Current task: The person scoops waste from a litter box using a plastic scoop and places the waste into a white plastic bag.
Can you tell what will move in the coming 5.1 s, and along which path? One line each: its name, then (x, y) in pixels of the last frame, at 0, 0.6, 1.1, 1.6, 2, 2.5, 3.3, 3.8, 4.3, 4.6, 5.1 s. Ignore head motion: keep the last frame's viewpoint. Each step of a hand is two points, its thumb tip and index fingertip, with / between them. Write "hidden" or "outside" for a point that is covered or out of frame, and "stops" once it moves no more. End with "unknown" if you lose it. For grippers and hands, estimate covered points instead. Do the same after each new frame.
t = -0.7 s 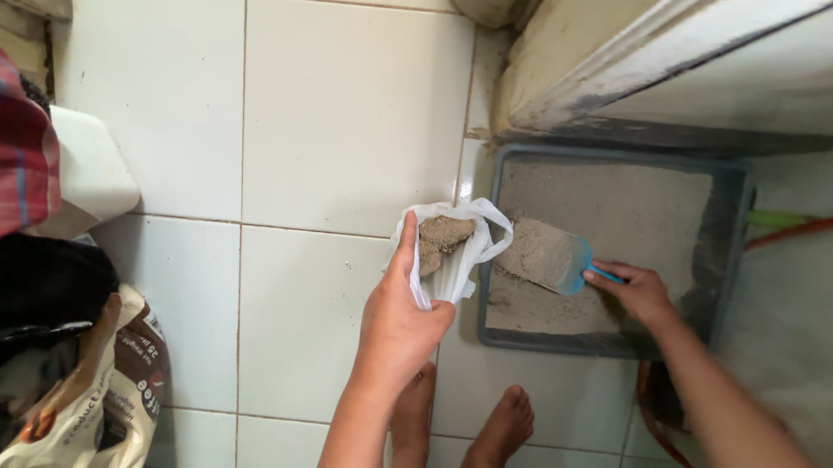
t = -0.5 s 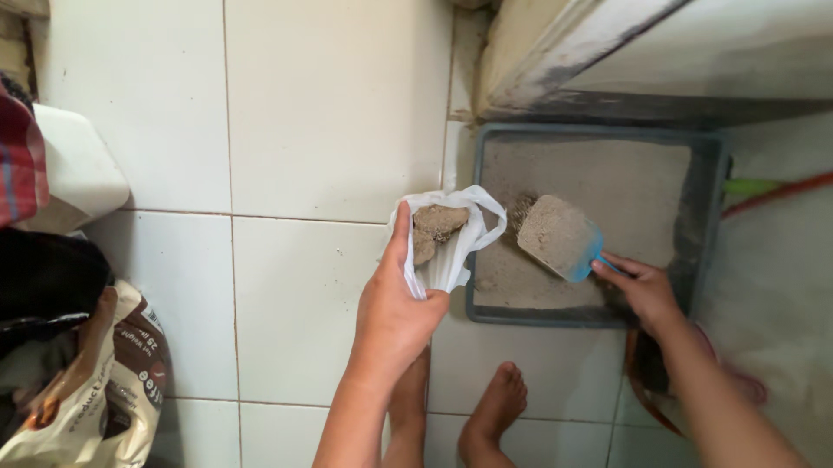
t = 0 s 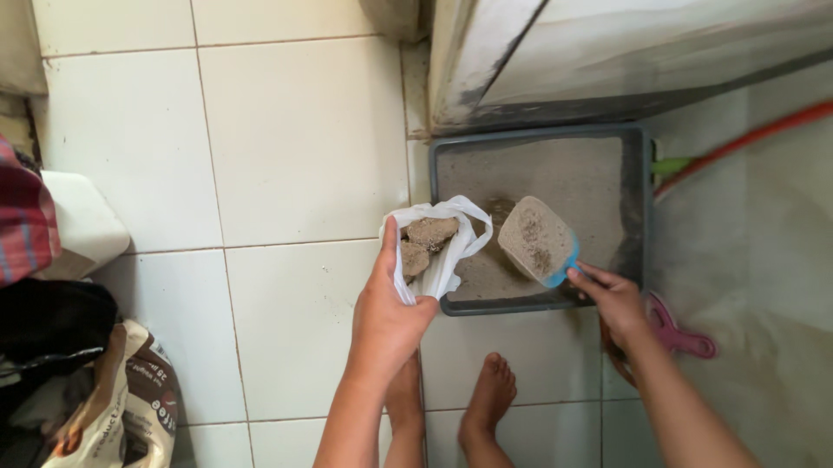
white plastic bag with litter clumps: (431, 247) (459, 251) (468, 253) (475, 255) (489, 250) (492, 248) (492, 247) (490, 248) (493, 249) (498, 245) (505, 247)
beige and blue litter scoop: (544, 246) (562, 256) (575, 252) (577, 257) (589, 246) (572, 253) (577, 247) (573, 257) (577, 258) (586, 245) (594, 246)
small brown litter clump: hidden hidden hidden (550, 233) (555, 227) (545, 238) (553, 229) (559, 237) (568, 237) (575, 234) (591, 233)
left hand: (430, 299)/(384, 214) (455, 305)/(412, 211) (459, 310)/(417, 213) (466, 306)/(429, 207) (482, 304)/(443, 207) (484, 302)/(447, 205) (486, 301)/(446, 207) (483, 298)/(443, 206) (488, 298)/(448, 208) (492, 298)/(454, 208) (499, 299)/(463, 208)
right hand: (570, 277)/(573, 267) (595, 288)/(593, 275) (607, 287)/(608, 276) (614, 290)/(613, 280) (620, 279)/(622, 272) (609, 281)/(609, 275) (616, 278)/(616, 269) (611, 282)/(612, 272) (615, 283)/(618, 273) (622, 276)/(628, 265) (632, 276)/(639, 266)

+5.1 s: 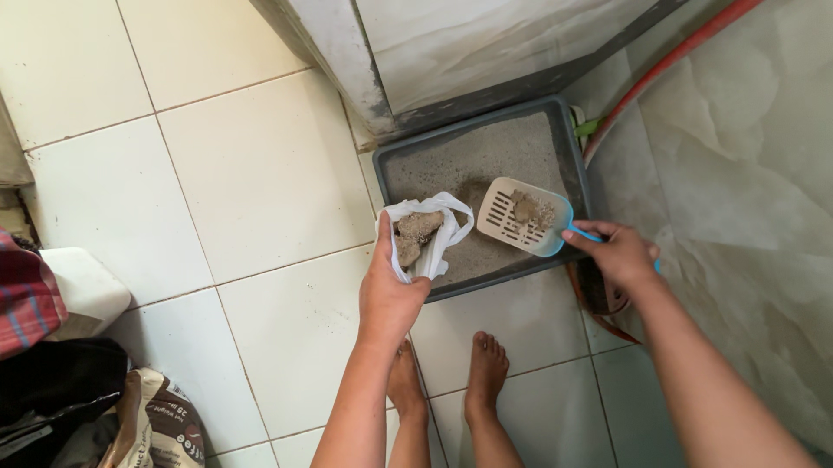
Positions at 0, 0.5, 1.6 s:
white plastic bag with litter clumps: (422, 237) (423, 238) (442, 240)
beige and blue litter scoop: (531, 218) (511, 226) (495, 241)
small brown litter clump: (526, 208) (498, 207) hidden
left hand: (425, 280)/(380, 212) (440, 282)/(395, 209) (473, 288)/(438, 210)
right hand: (565, 238)/(576, 228) (554, 242)/(570, 222) (531, 228)/(537, 232)

